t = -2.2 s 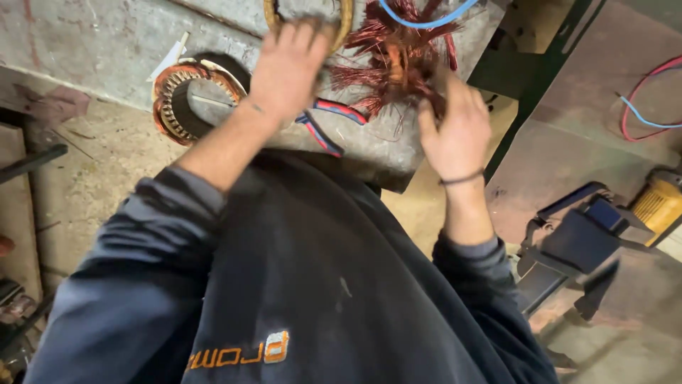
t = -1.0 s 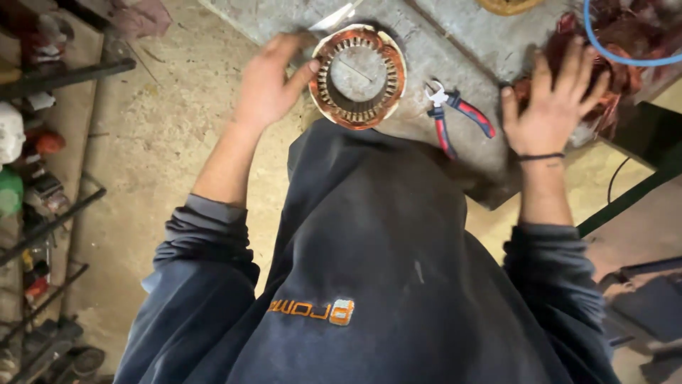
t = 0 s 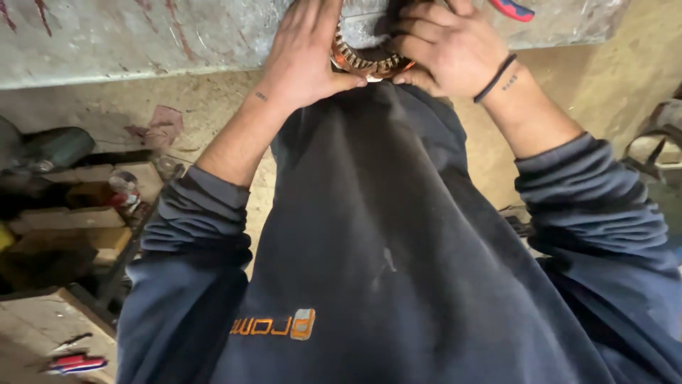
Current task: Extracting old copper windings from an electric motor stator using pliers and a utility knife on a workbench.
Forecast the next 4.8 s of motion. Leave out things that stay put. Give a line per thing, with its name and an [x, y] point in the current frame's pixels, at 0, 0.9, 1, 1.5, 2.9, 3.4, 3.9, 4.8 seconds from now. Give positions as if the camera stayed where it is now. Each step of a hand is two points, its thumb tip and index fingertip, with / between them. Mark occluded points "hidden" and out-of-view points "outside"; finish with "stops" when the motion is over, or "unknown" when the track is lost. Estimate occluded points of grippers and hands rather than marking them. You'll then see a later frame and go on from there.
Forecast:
round motor stator: [373, 32] [374, 5] [373, 7] [374, 7] [383, 14] [386, 13] [372, 8] [385, 19]
slim bundle of copper wire strands: hidden hidden hidden hidden [360, 49] [347, 64] [333, 81] [390, 72]
left hand: [357, 80]/outside [349, 74]/outside [350, 76]/outside [361, 79]/outside [351, 61]/[331, 5] unknown
right hand: [396, 79]/[402, 43] [329, 64]/[359, 47] [332, 63]/[359, 48] [338, 55]/[353, 47] [345, 19]/[350, 38] [335, 33]/[344, 44] [354, 88]/[372, 86] [416, 72]/[411, 87]

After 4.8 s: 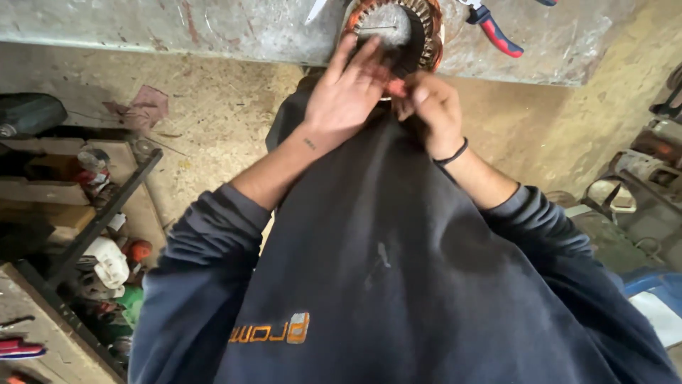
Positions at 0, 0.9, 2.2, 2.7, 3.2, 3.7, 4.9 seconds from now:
slim bundle of copper wire strands: [394, 86] [412, 57] [394, 149] [419, 280] [390, 257] [355, 263] [457, 202]
left hand: [378, 94]/[382, 58] [408, 87]/[415, 60] [402, 133]/[415, 154] [474, 287]/[467, 289] [401, 286]/[416, 275] [356, 293]/[376, 283] [506, 176]/[497, 193]
right hand: [419, 90]/[411, 104] [469, 72]/[456, 88] [431, 194]/[443, 182] [462, 262]/[445, 260] [454, 252]/[433, 255] [412, 272]/[400, 259] [439, 217]/[427, 215]

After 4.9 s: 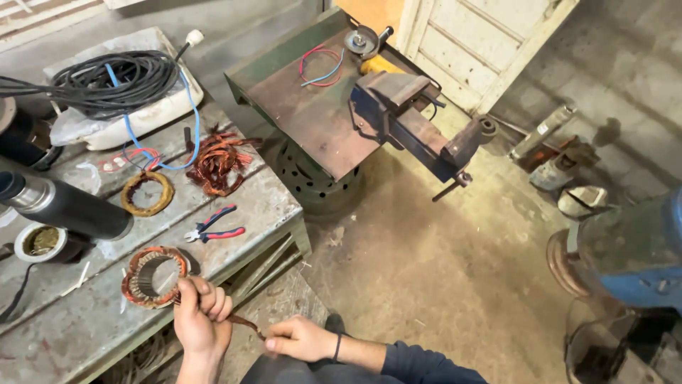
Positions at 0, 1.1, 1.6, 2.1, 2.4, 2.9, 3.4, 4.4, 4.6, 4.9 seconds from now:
slim bundle of copper wire strands: [230, 318] [307, 278] [216, 340] [201, 368] [214, 368] [218, 366] [266, 380] outside outside [579, 348]
left hand: [179, 279]/[204, 290] [195, 363]/[199, 347] [220, 346]/[224, 328] [216, 363]/[210, 348] [222, 374]/[215, 354] [221, 365]/[226, 355] outside/[275, 377] outside outside [581, 355]/[577, 358]
right hand: [269, 342]/[272, 352] [318, 305]/[321, 316] [244, 373]/outside [208, 379]/[202, 358] [223, 360]/[229, 356] [238, 352]/[242, 349] [284, 383]/[285, 381] outside outside [594, 353]/[587, 352]

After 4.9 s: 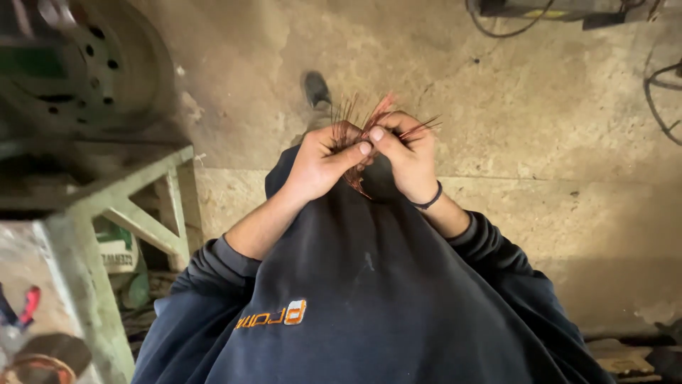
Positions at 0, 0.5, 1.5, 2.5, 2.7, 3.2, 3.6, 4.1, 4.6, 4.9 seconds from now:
slim bundle of copper wire strands: [362, 137] outside outside outside outside hidden hidden hidden hidden hidden
left hand: [365, 145]/[367, 147] [295, 3]/[297, 3] outside outside outside unknown
right hand: [377, 130]/[373, 130] outside outside unknown

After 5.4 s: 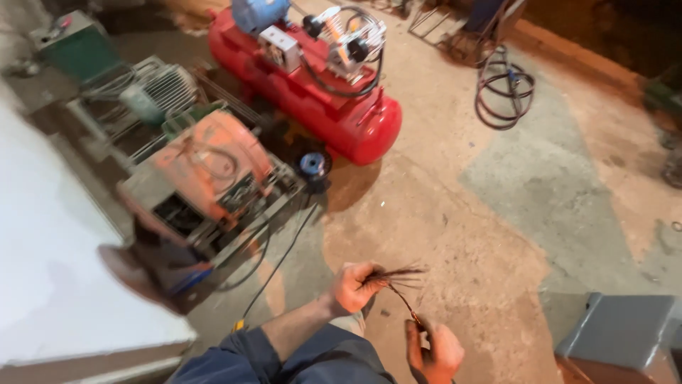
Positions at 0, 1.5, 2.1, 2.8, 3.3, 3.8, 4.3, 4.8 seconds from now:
slim bundle of copper wire strands: [388, 279] [559, 15] outside outside outside outside [528, 14] [470, 68]
left hand: [384, 282]/[385, 279] outside/[563, 7] outside outside outside outside [532, 17]/[525, 23] [479, 68]/[468, 75]
right hand: [416, 328]/[420, 317] [567, 40]/[570, 37] outside outside outside outside [529, 5]/[526, 5] [464, 61]/[462, 65]

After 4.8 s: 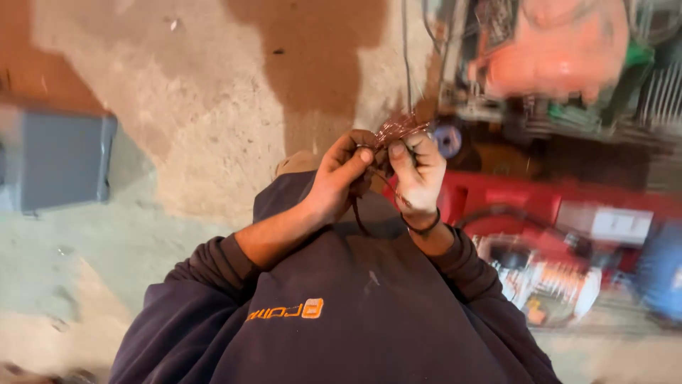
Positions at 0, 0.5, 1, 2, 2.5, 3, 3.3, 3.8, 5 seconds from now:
slim bundle of copper wire strands: [378, 149] outside outside outside outside outside outside outside outside
left hand: [365, 156]/[372, 147] outside outside outside outside outside outside outside outside
right hand: [393, 146]/[391, 147] outside outside outside outside outside outside outside outside

